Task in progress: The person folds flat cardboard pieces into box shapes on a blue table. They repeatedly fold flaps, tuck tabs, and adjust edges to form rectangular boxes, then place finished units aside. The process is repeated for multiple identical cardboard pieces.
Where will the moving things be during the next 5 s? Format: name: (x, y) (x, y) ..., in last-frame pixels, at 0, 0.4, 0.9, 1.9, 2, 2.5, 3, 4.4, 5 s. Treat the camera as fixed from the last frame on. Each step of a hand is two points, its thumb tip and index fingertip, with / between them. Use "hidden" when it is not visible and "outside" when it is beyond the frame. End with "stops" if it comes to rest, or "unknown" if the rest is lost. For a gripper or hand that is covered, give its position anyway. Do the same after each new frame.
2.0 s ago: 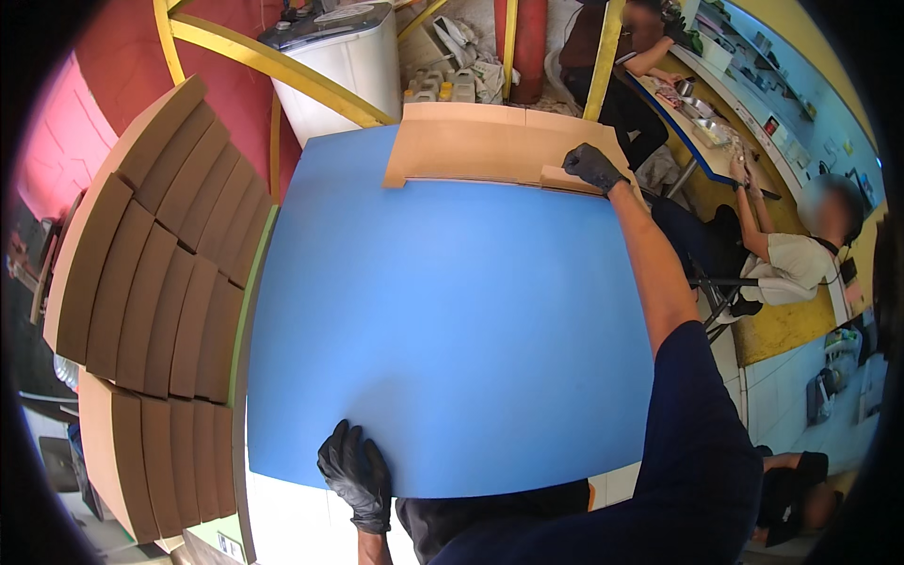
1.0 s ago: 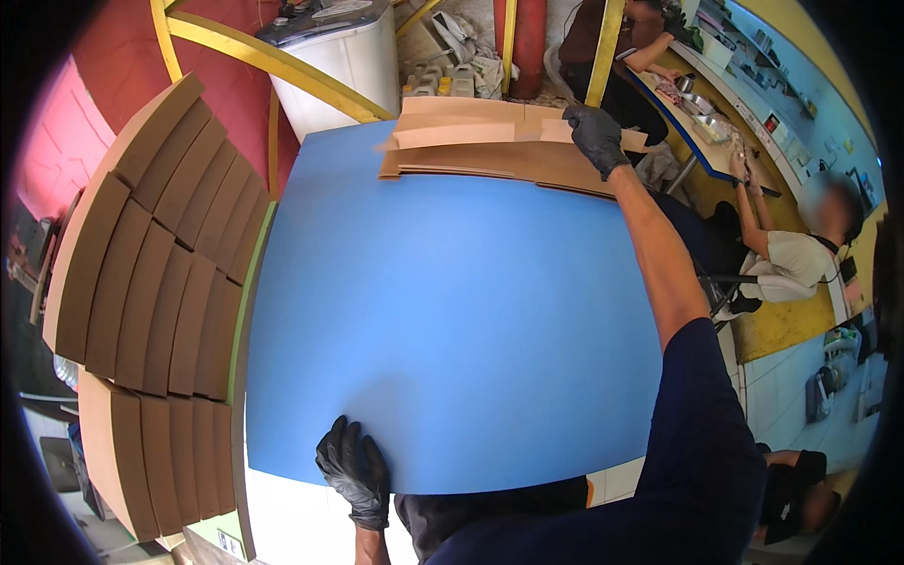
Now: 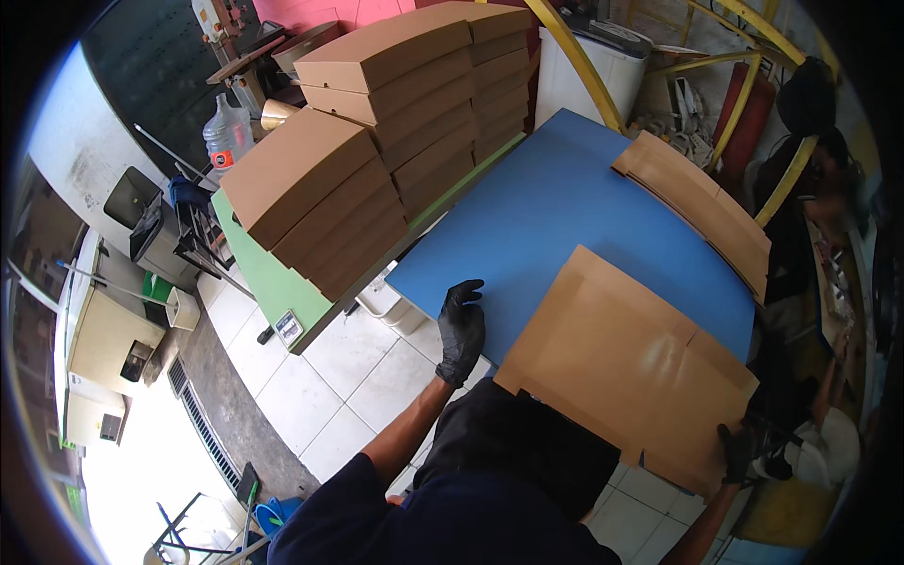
brown cardboard box blank: (629, 367) (669, 373) (707, 422) (653, 438) (654, 438) (658, 427) (644, 389) (673, 374) (671, 366)
left hand: (472, 310)/(478, 285) (531, 284)/(539, 254) (721, 340)/(754, 273) (691, 319)/(688, 302) (689, 322)/(684, 306) (682, 317)/(670, 293) (636, 262)/(607, 225) (661, 217)/(642, 218) (626, 222)/(638, 221)
right hand: (721, 433)/(746, 416) (794, 400)/(805, 386) (809, 387)/(822, 347) (698, 340)/(714, 326) (697, 343)/(712, 329) (712, 363)/(727, 353) (740, 374)/(747, 347) (796, 347)/(791, 323) (818, 302)/(803, 296)

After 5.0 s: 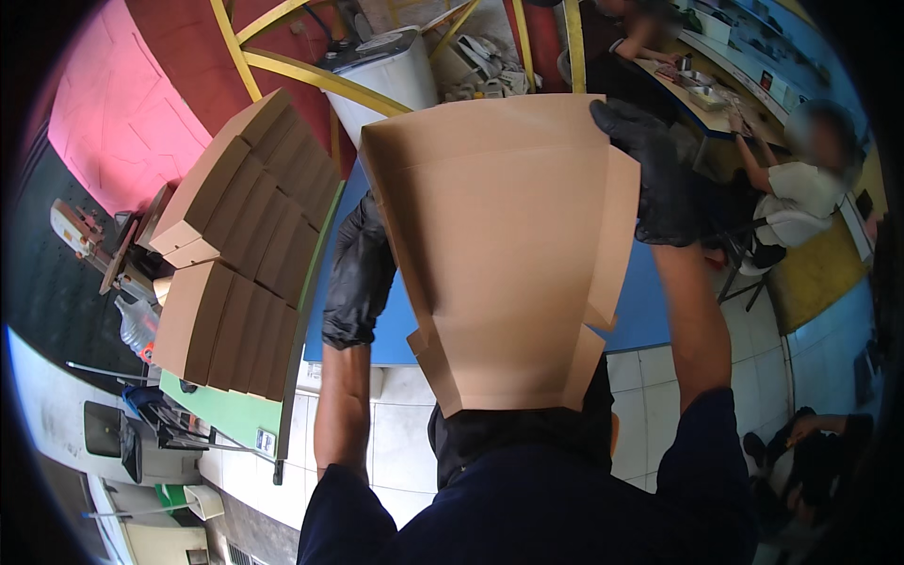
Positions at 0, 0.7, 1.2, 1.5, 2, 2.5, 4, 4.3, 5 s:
brown cardboard box blank: (501, 261) (505, 256) (501, 246) (489, 232) (489, 231) (483, 231) (509, 318) (495, 319) (490, 320)
left hand: (375, 198)/(399, 188) (397, 213)/(418, 219) (400, 215)/(420, 220) (393, 214)/(409, 218) (411, 241)/(413, 247) (386, 231)/(396, 230) (436, 308)/(442, 311) (429, 310)/(440, 313) (433, 347)/(442, 356)
right hand: (601, 103)/(585, 111) (594, 148)/(578, 147) (586, 164)/(572, 157) (571, 179)/(555, 174) (558, 195)/(545, 188) (558, 206)/(546, 180) (547, 263)/(550, 276) (553, 288)/(544, 300) (556, 328)/(549, 330)

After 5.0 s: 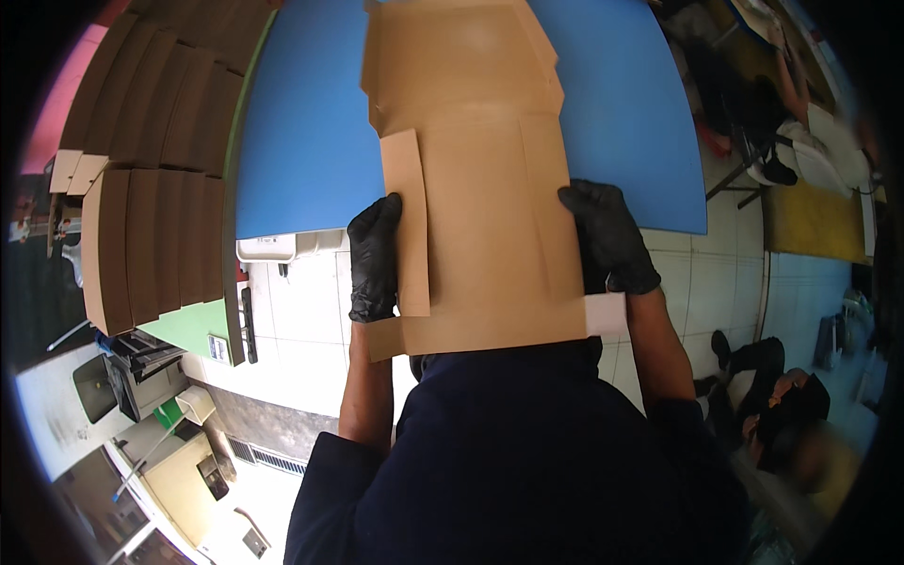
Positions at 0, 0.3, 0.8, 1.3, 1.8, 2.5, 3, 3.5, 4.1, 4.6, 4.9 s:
brown cardboard box blank: (473, 162) (478, 162) (485, 156) (489, 149) (483, 136) (480, 122) (538, 111) (870, 271) (642, 124) (563, 104) (561, 102)
left hand: (395, 199)/(407, 208) (421, 237)/(430, 242) (422, 253)/(426, 250) (426, 241)/(434, 240) (422, 241)/(435, 257) (456, 267)/(449, 247) (539, 235)/(553, 145) unknown
right hand: (563, 183)/(551, 182) (570, 202)/(559, 201) (571, 225)/(564, 210) (580, 246)/(561, 204) (597, 228)/(586, 209) (603, 235)/(591, 220) (711, 230)/(717, 210) unknown

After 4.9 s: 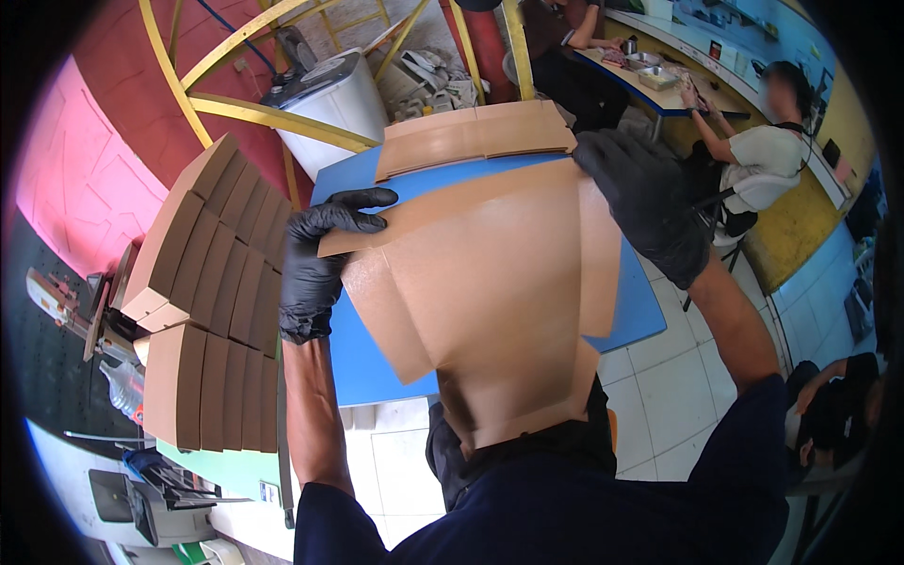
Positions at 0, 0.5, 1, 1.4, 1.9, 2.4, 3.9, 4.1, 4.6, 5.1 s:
brown cardboard box blank: (487, 297) (491, 319) (491, 340) (475, 350) (458, 334) (457, 330) (472, 323) (475, 321) (478, 320) (485, 311)
left hand: (373, 233)/(375, 223) (400, 254)/(412, 230) (391, 282)/(390, 261) (382, 270)/(383, 267) (372, 273)/(362, 258) (335, 260)/(334, 240) (549, 363)/(551, 353) (557, 358)/(559, 345) (592, 334)/(581, 336) (597, 326)/(589, 325)
right hand: (610, 170)/(587, 139) (444, 230)/(435, 221) (430, 263)/(427, 239) (446, 271)/(433, 252) (486, 254)/(482, 236) (541, 227)/(535, 199) (609, 348)/(607, 337) (609, 350)/(602, 329) (599, 350)/(618, 319) (595, 343)/(607, 333)

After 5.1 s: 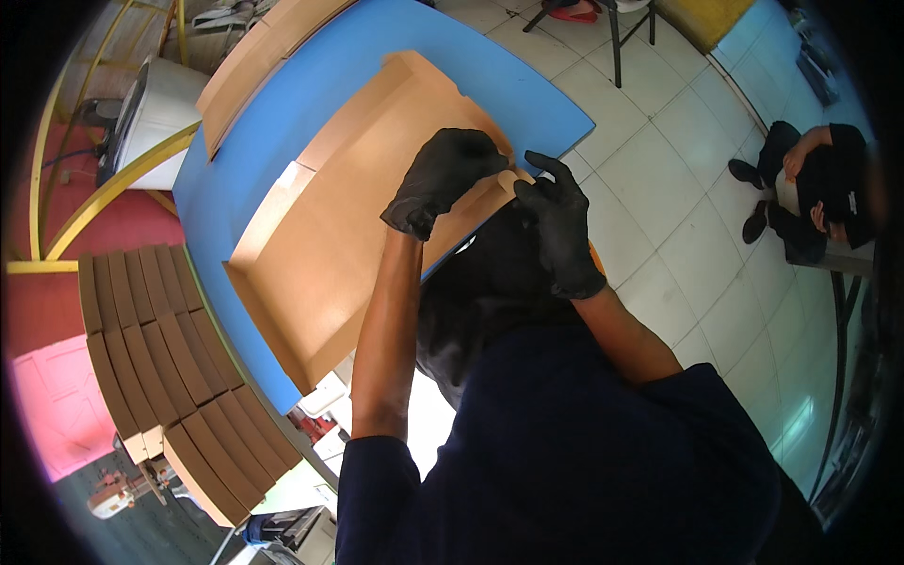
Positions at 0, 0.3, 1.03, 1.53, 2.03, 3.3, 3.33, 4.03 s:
brown cardboard box blank: (360, 219) (363, 210) (361, 209) (360, 210) (361, 212) (358, 164) stops
left hand: (503, 161)/(495, 162) (492, 158)/(481, 163) (487, 152)/(482, 161) (484, 157)/(482, 165) (492, 161)/(490, 162) (448, 305)/(447, 278) (474, 300)/(465, 275) (443, 247)/(439, 255)
right hand: (511, 181)/(524, 160) (508, 177)/(517, 157) (503, 174)/(517, 154) (504, 175)/(514, 149) (497, 167)/(508, 141) (479, 219)/(475, 203) (472, 228)/(468, 212) (469, 247)/(459, 223)

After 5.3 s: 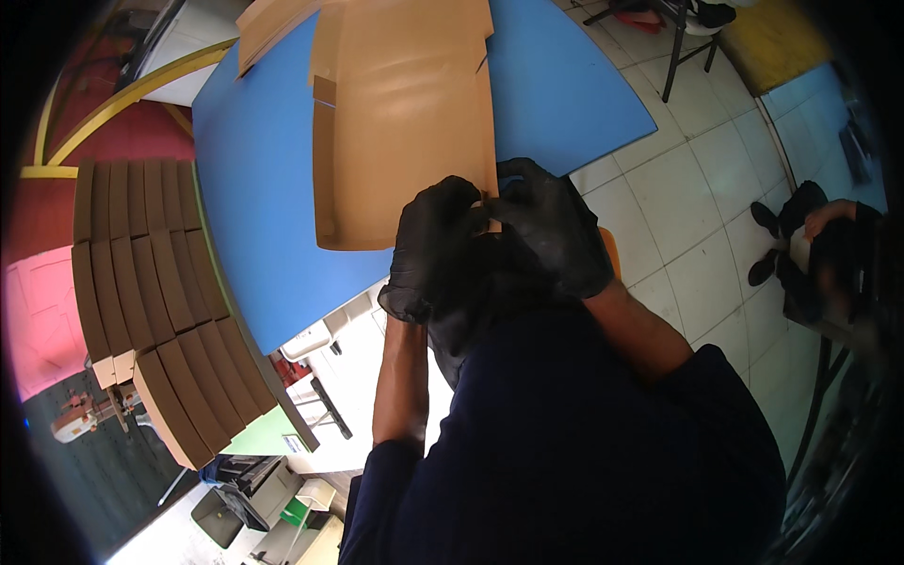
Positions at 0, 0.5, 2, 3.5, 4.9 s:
brown cardboard box blank: (404, 102) (398, 99) (352, 178) (381, 157) (371, 164)
left hand: (477, 212)/(475, 202) (475, 212)/(471, 200) (476, 193)/(488, 165) (529, 127)/(517, 134) (537, 177)/(534, 157)
right hand: (489, 204)/(489, 176) (485, 204)/(487, 169) (536, 163)/(521, 125) (533, 154)/(545, 133) (590, 122)/(607, 99)

